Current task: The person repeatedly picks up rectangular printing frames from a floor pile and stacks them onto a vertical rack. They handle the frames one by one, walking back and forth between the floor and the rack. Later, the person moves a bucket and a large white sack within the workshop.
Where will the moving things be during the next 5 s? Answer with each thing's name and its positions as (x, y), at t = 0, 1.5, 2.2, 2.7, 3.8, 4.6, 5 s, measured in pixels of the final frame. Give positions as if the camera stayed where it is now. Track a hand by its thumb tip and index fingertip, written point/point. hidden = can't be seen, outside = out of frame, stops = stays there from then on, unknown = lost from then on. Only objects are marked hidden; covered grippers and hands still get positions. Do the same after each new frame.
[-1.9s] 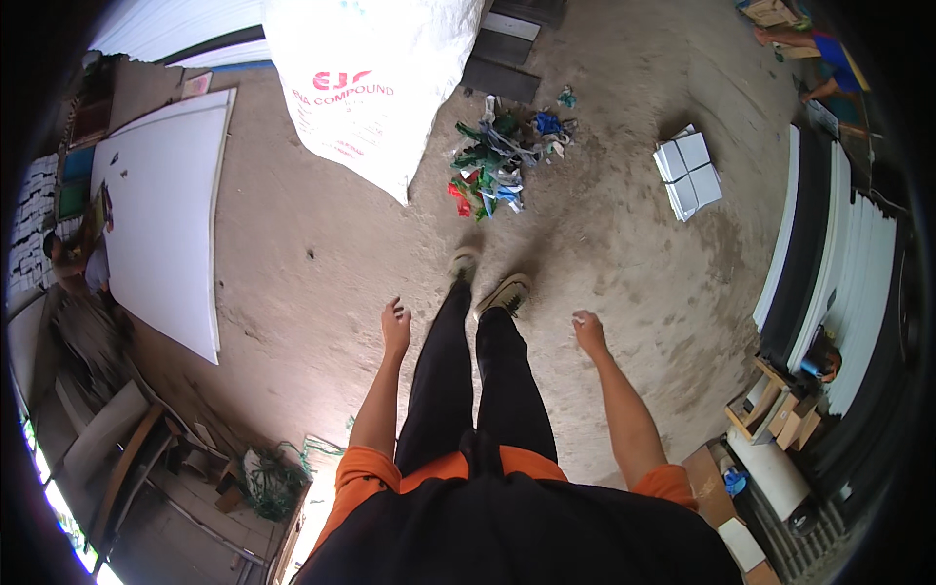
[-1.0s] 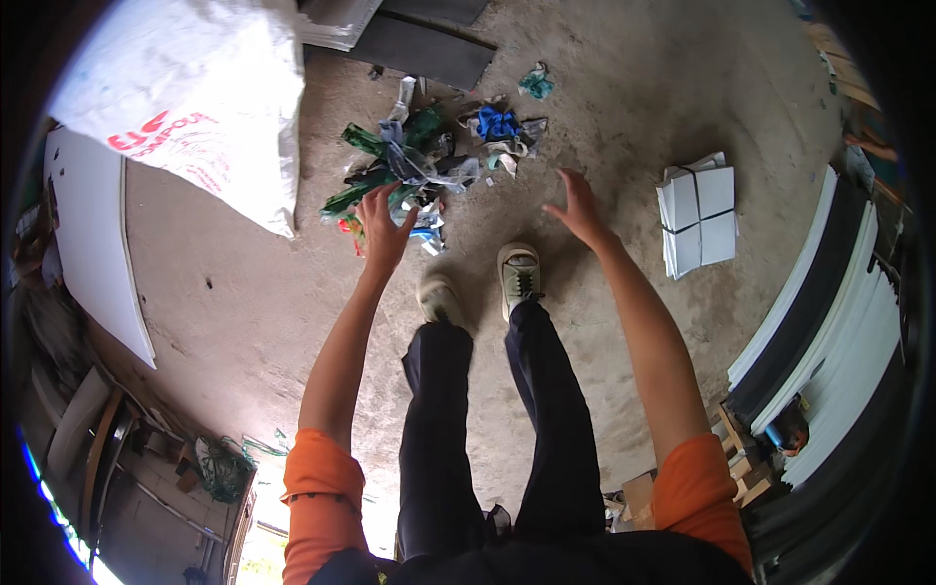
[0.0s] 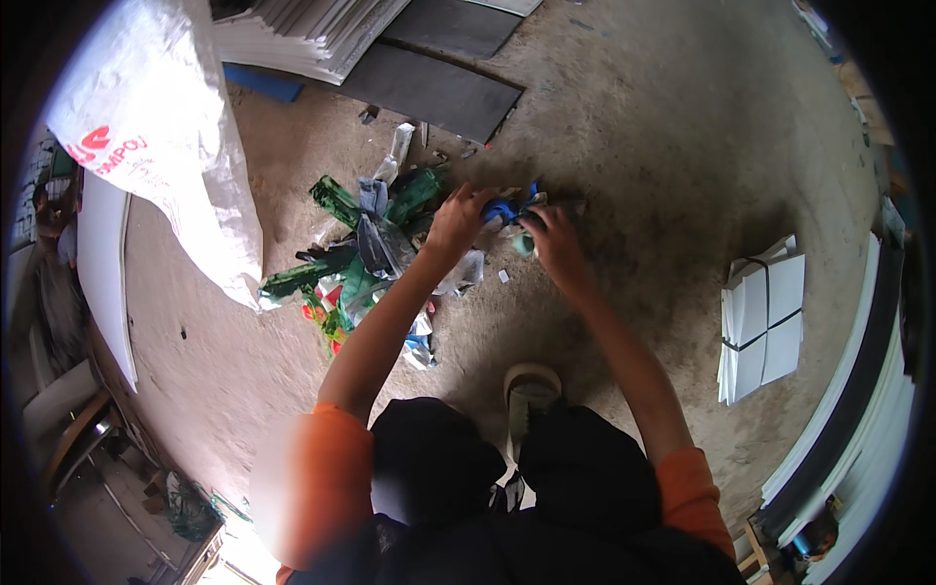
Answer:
bunch of colorful plastic scraps: (402, 241) (358, 269) (349, 269) (267, 277) hidden hidden hidden
large white sack with red print: (161, 139) (161, 139) (161, 139) (161, 139) (161, 139) (93, 107) (67, 164)
left hand: (488, 210)/(494, 191) (347, 289)/(334, 288) (355, 283)/(350, 262) (306, 312)/(301, 284) unknown
right hand: (533, 237)/(526, 217) (374, 282)/(355, 236) (370, 265)/(369, 230) (351, 260)/(338, 210) unknown

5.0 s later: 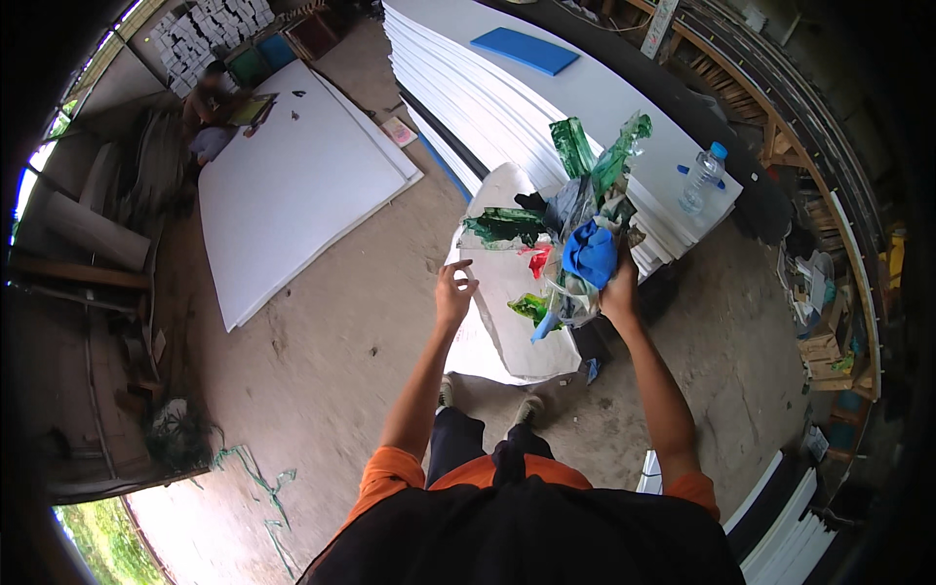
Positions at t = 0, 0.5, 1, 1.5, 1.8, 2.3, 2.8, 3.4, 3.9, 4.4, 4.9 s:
bunch of colorful plastic scraps: (573, 237) (446, 216) (435, 248) (435, 244) (435, 253) (431, 256) (431, 256) hidden hidden hidden hidden
large white sack with red print: (505, 292) (499, 282) (494, 273) (499, 279) (501, 280) (487, 291) (497, 279) (514, 252) (495, 266) stops
left hand: (477, 284)/(469, 263) (453, 273)/(448, 245) (418, 274)/(405, 250) (441, 271)/(413, 248) (434, 270)/(412, 253) (402, 264)/(401, 259) (403, 237)/(418, 251) (505, 234)/(498, 228) (519, 364)/(509, 353) (547, 413)/(548, 400) (558, 392)/(573, 377)
right hand: (585, 263)/(601, 231) (521, 248)/(528, 223) (478, 284)/(468, 240) (469, 287)/(460, 254) (477, 278)/(472, 259) (510, 267)/(510, 251) (553, 266)/(571, 249) (598, 267)/(610, 255) (636, 398)/(639, 393) (610, 453)/(614, 448) (586, 382)/(601, 369)

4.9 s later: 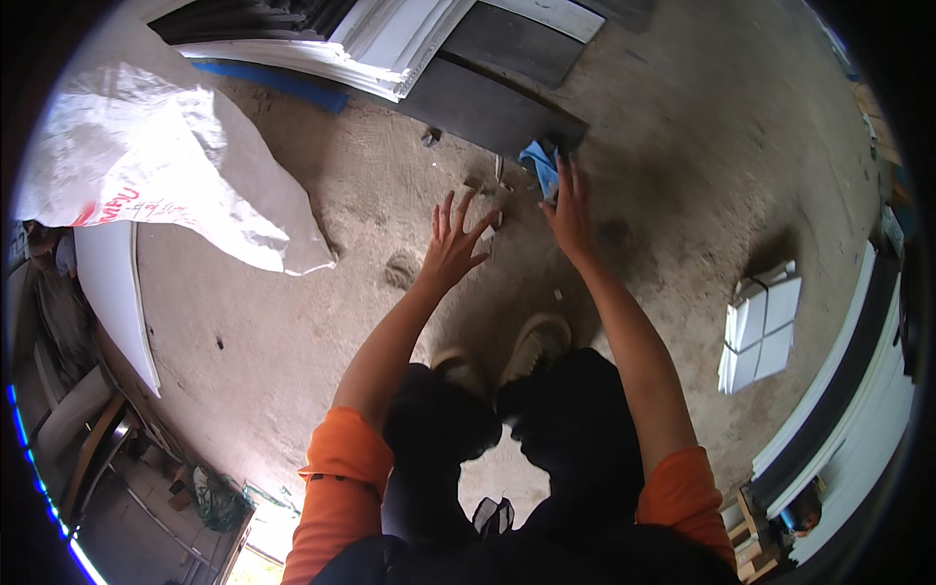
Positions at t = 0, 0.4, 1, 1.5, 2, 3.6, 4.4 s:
crumpled light blue scrap: (541, 167) (529, 163) (493, 192) (488, 218) (504, 215) (544, 212) (535, 198)
left hand: (487, 256)/(500, 211) (484, 228)/(497, 208) (436, 156)/(436, 140) (435, 163)/(435, 148) (484, 172)/(478, 156) (515, 190)/(516, 176) (527, 195)/(521, 181)
right hand: (544, 203)/(562, 163) (540, 179)/(533, 162) (511, 199)/(498, 183) (505, 225)/(495, 211) (518, 222)/(510, 210) (546, 219)/(554, 185) (541, 199)/(540, 174)

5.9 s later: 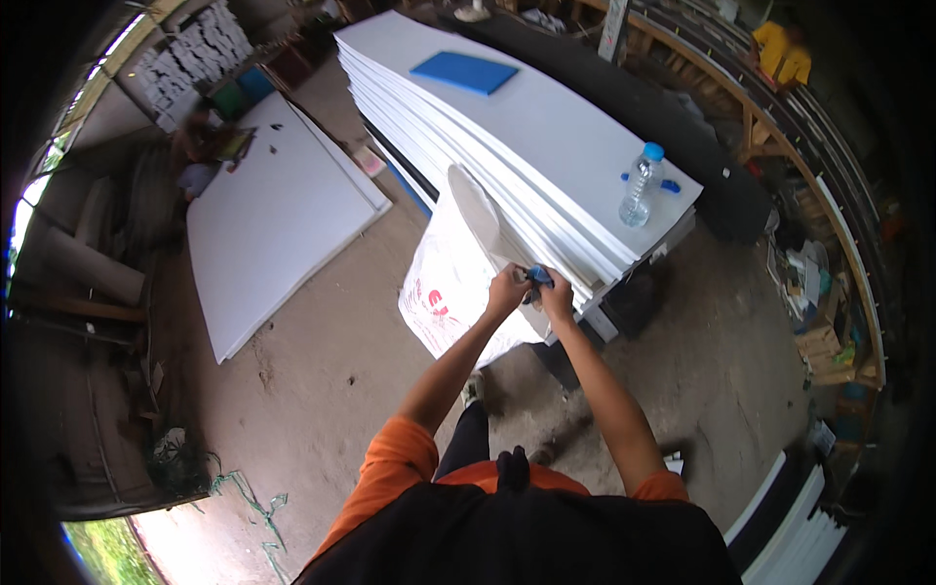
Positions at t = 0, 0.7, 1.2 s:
crumpled light blue scrap: (537, 276) (507, 280) hidden
left hand: (530, 281)/(520, 271) (496, 312)/(505, 281) (463, 287)/(467, 277)
right hand: (539, 281)/(539, 268) (508, 317)/(521, 300) (506, 319)/(506, 314)

